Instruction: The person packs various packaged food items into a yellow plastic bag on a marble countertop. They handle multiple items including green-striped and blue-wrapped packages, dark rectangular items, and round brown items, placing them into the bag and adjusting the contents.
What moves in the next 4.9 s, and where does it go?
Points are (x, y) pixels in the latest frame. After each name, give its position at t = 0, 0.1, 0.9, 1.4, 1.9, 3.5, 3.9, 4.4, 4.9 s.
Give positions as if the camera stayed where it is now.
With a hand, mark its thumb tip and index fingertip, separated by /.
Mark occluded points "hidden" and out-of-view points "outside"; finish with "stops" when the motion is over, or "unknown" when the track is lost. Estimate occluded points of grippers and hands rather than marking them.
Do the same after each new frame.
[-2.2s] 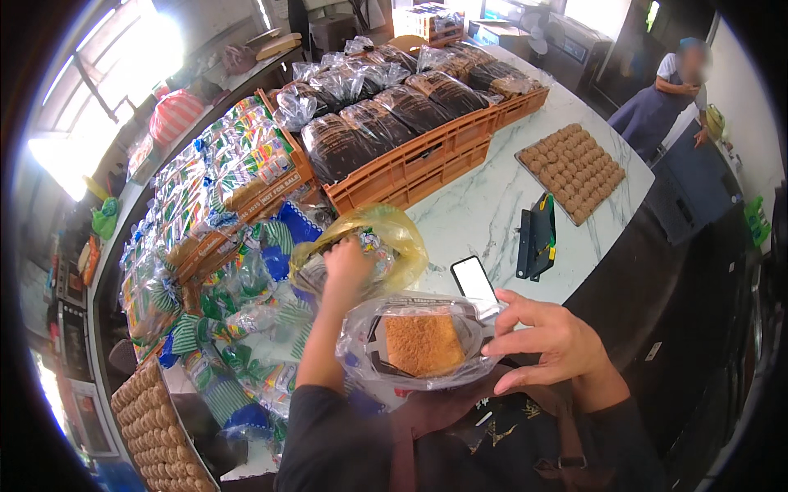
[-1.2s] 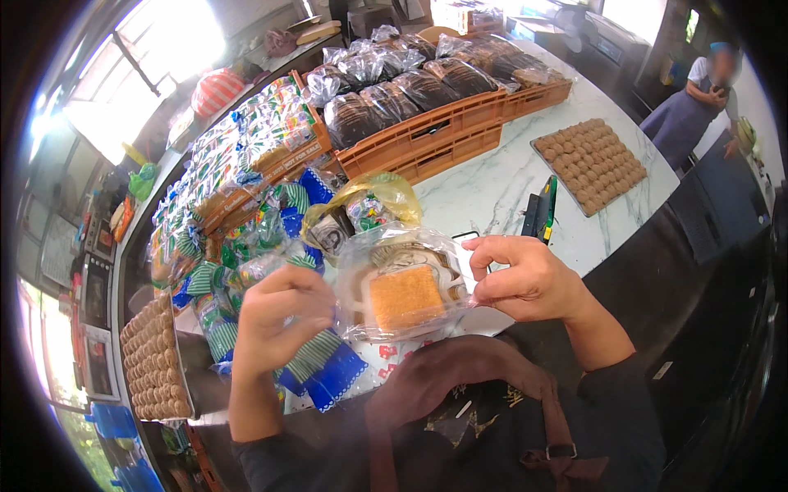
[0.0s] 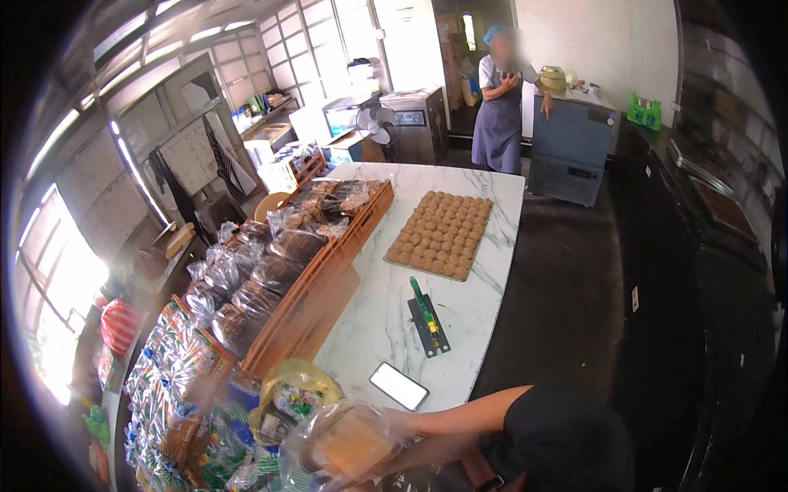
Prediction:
bread loaf in clear printed bag: (350, 444) (351, 442) (350, 443) (344, 458) (321, 470) (385, 448) (397, 442) (396, 441) (383, 447)
left hand: (347, 427)/(342, 419) (349, 426)/(344, 418) (336, 457)/(326, 447) (345, 455)/(339, 452) (360, 463)/(350, 457) (381, 461)/(367, 443) (385, 442)/(357, 423) (397, 446)/(368, 423) (380, 458)/(376, 444)

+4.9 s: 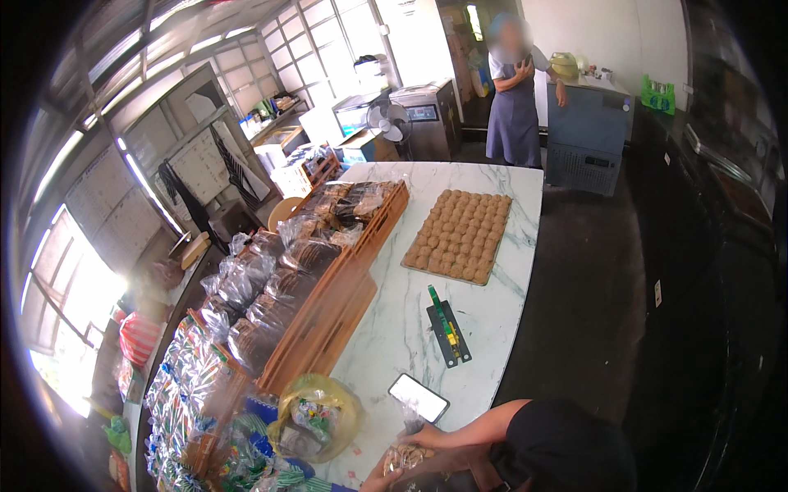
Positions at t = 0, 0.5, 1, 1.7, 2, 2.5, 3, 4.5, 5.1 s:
bread loaf in clear printed bag: (403, 458) (416, 451) (421, 452) (407, 457) (379, 470) (375, 479) (375, 479) (529, 342) (502, 297)
green and black bag sealer: (448, 330) (448, 330) (448, 330) (448, 330) (448, 330) (448, 330) (448, 330) (448, 330) (429, 306)
left hand: (398, 470)/(395, 454) (420, 467)/(399, 441) (430, 464)/(412, 440) (425, 469)/(398, 448) (405, 485)/(368, 473) (348, 483)/(369, 465) (357, 491)/outside (446, 346)/(431, 341) (441, 316)/(419, 311)
right hand: (399, 440)/(399, 436) (400, 441)/(399, 438) (406, 439)/(400, 439) (393, 425)/(385, 430) (351, 438)/(355, 450) (353, 484)/(342, 476) (369, 491)/(360, 481) (540, 328)/(532, 316) (505, 293)/(488, 286)

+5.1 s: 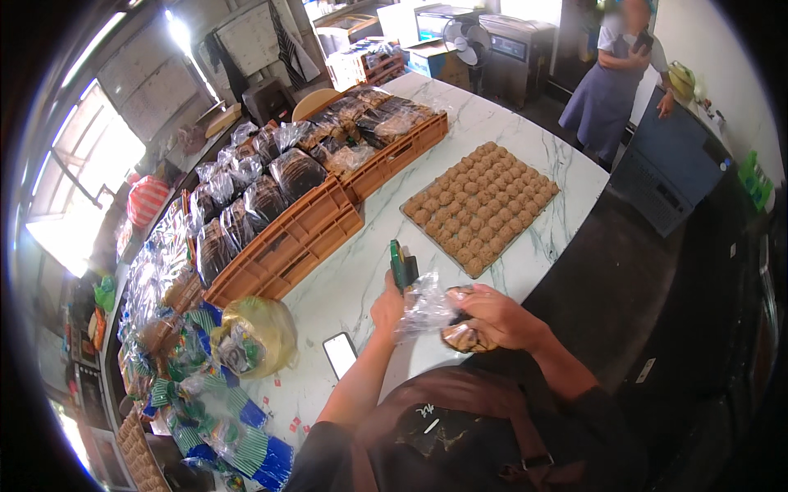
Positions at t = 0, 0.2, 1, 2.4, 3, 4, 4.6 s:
bread loaf in clear printed bag: (463, 330) (444, 318) (448, 321) (447, 331) (464, 335) (482, 329) (477, 330)
left hand: (408, 293)/(388, 275) (393, 295)/(386, 280) (442, 321)/(445, 332) (393, 313)/(392, 317) (402, 318)/(407, 300) (442, 328)/(437, 334) (436, 331)/(436, 320)
right hand: (469, 327)/(455, 308) (442, 310)/(430, 301) (448, 329)/(440, 317) (414, 310)/(413, 309) (436, 316)/(436, 313) (449, 327)/(448, 323) (449, 335)/(442, 328)

